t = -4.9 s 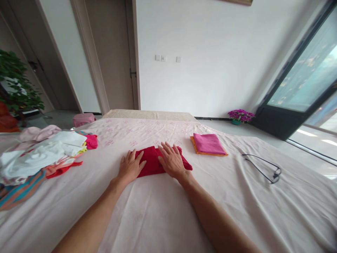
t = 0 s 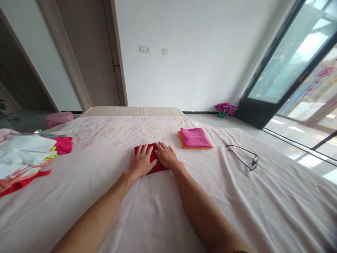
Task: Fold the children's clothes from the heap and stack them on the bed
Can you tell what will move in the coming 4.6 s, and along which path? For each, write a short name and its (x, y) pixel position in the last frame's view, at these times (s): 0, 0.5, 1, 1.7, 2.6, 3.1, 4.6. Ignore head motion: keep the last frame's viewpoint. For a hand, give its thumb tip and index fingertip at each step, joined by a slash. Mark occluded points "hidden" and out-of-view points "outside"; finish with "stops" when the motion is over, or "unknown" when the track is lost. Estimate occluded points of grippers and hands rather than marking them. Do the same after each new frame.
left hand: (156, 159)/(152, 147) (144, 157)/(144, 150) (161, 165)/(161, 162) (157, 157)/(157, 155) (156, 156)/(156, 154) (160, 160)/(160, 159) (163, 164)/(157, 149)
right hand: (156, 151)/(155, 144) (167, 148)/(164, 144) (178, 161)/(176, 159) (170, 170)/(169, 164) (169, 161)/(170, 163) (167, 159)/(171, 161) (156, 150)/(154, 144)

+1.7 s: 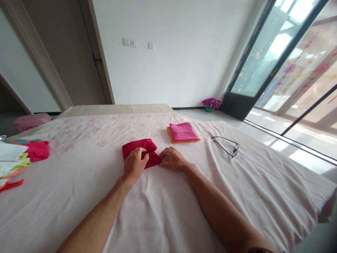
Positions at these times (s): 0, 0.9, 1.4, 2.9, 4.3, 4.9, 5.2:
dark red garment: (141, 153) (139, 152) (141, 151) (138, 151) (138, 154) (162, 125) (180, 128)
left hand: (146, 153)/(146, 152) (145, 152)/(145, 151) (149, 156)/(150, 155) (153, 160)/(146, 145) (107, 169)/(109, 158) (109, 169)/(111, 160) (111, 168)/(112, 159)
right hand: (160, 165)/(159, 159) (159, 156)/(160, 158) (157, 154)/(161, 156) (144, 147)/(143, 141) (145, 148)/(152, 148) (168, 115)/(172, 120) (184, 120)/(187, 124)

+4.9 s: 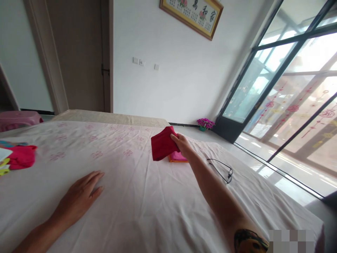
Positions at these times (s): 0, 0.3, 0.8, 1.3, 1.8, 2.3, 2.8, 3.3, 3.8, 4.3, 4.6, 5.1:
dark red garment: (164, 143) (179, 147) stops
right hand: (171, 134)/(173, 139) (184, 140)/(186, 144) (187, 143)/(188, 147) (188, 140)/(190, 138) (178, 146)/(178, 143) (176, 153)/(177, 142) (183, 154)/(174, 145) (184, 155)/(175, 146) (174, 146)/(177, 142) (185, 156)/(178, 146) (183, 157)/(177, 148) (181, 151)/(177, 143)

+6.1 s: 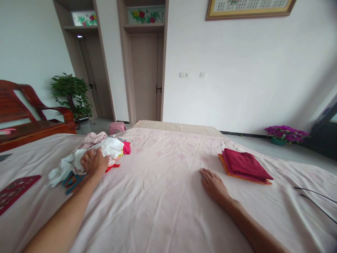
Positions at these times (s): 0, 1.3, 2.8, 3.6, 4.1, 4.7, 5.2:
white printed T-shirt: (88, 157) (148, 186) (148, 186) hidden hidden (148, 188) (149, 188)
left hand: (107, 154)/(102, 149) (144, 179)/(142, 173) (143, 181)/(143, 174) unknown
right hand: (204, 180)/(201, 172) (205, 180)/(201, 174) (246, 175)/(239, 169) (267, 180)/(261, 176) (265, 180)/(259, 177) (266, 180)/(256, 174) (188, 174)/(186, 173)

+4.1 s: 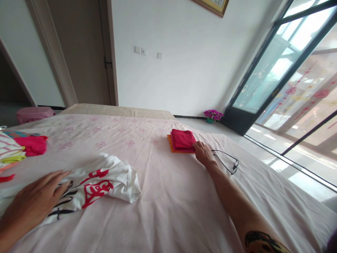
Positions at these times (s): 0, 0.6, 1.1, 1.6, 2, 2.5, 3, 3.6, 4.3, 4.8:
white printed T-shirt: hidden (76, 190) (80, 189) (80, 189) (84, 191) (79, 195) (105, 108) (111, 150) (111, 158) (109, 160)
right hand: (196, 149)/(193, 147) (196, 149)/(191, 146) (131, 160)/(130, 159) (132, 154)/(130, 152) (135, 154)/(133, 159) (138, 172)/(138, 169) (150, 88)/(152, 89) (153, 162)/(150, 152) (158, 168)/(153, 166) (163, 176)/(154, 168)

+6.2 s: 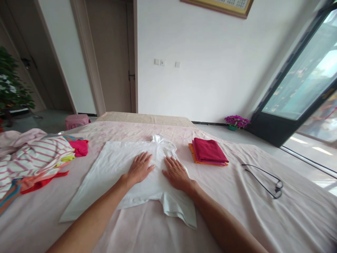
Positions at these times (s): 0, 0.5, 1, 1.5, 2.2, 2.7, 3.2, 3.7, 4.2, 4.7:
left hand: (153, 165)/(152, 155) (122, 156)/(119, 148) (116, 151)/(113, 147) (155, 156)/(156, 148) (111, 141)/(109, 139) (157, 160)/(151, 151) (113, 163)/(108, 156) (112, 163)/(112, 154) (114, 164)/(115, 156) (114, 164)/(115, 156)

